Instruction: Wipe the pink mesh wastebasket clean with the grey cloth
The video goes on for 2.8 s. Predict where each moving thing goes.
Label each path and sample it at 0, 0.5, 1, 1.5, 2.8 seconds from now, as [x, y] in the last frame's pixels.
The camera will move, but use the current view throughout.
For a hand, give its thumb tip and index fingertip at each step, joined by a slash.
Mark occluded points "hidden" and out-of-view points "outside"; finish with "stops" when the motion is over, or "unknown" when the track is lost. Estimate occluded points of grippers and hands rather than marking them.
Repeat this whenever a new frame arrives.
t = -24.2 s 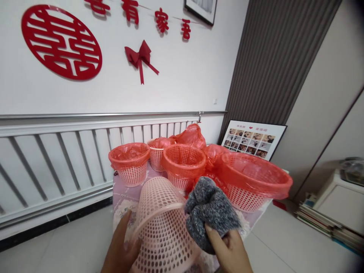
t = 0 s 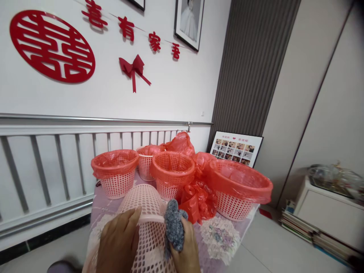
pink mesh wastebasket: [145, 230] [146, 232] [145, 231] [139, 231] [136, 239]
grey cloth: [175, 225] [172, 218] [169, 212] [158, 217] [145, 227]
left hand: [134, 225]/[138, 209] [129, 226]/[134, 209] [111, 240]/[112, 224] [125, 232]/[127, 216] [112, 233]/[115, 217]

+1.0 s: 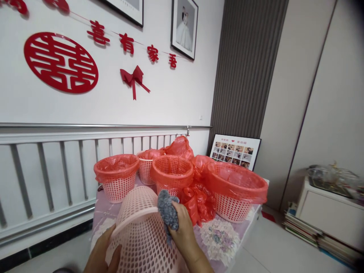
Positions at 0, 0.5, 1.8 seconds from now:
pink mesh wastebasket: [145, 231] [140, 231] [136, 238]
grey cloth: [168, 212] [157, 217] [145, 225]
left hand: [113, 240]/[114, 225] [126, 232]/[128, 216] [114, 232]/[117, 217]
right hand: [171, 219]/[170, 203] [163, 227]/[163, 210] [159, 237]/[150, 217]

